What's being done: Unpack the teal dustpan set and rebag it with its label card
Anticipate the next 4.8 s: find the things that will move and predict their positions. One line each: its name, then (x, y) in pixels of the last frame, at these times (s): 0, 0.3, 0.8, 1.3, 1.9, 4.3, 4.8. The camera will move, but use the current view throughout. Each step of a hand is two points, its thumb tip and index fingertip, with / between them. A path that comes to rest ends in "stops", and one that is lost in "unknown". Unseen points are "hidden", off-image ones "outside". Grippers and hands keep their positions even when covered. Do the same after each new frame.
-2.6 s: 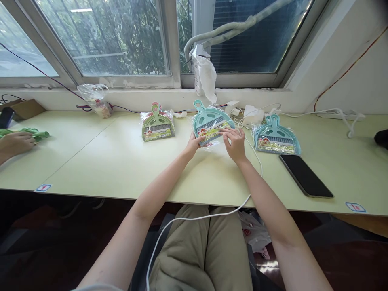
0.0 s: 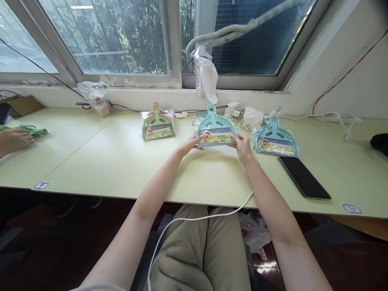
left hand: (206, 136)/(206, 132) (214, 143)/(207, 122) (206, 133)/(200, 125) (203, 136)/(199, 131) (206, 134)/(198, 128) (194, 130)/(195, 124) (203, 129)/(197, 120)
right hand: (230, 134)/(230, 134) (232, 134)/(231, 133) (230, 133)/(228, 132) (220, 136)/(227, 128) (223, 135)/(227, 132) unknown

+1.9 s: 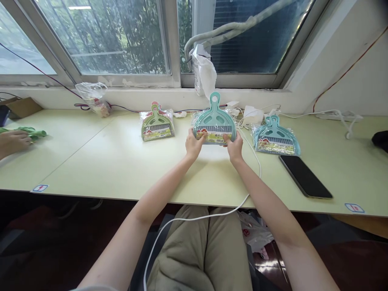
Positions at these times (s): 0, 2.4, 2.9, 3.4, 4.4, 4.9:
left hand: (206, 134)/(197, 128) (193, 129)/(194, 123) (203, 129)/(196, 119) (200, 131)/(200, 131) (206, 133)/(196, 127) (193, 131)/(195, 131)

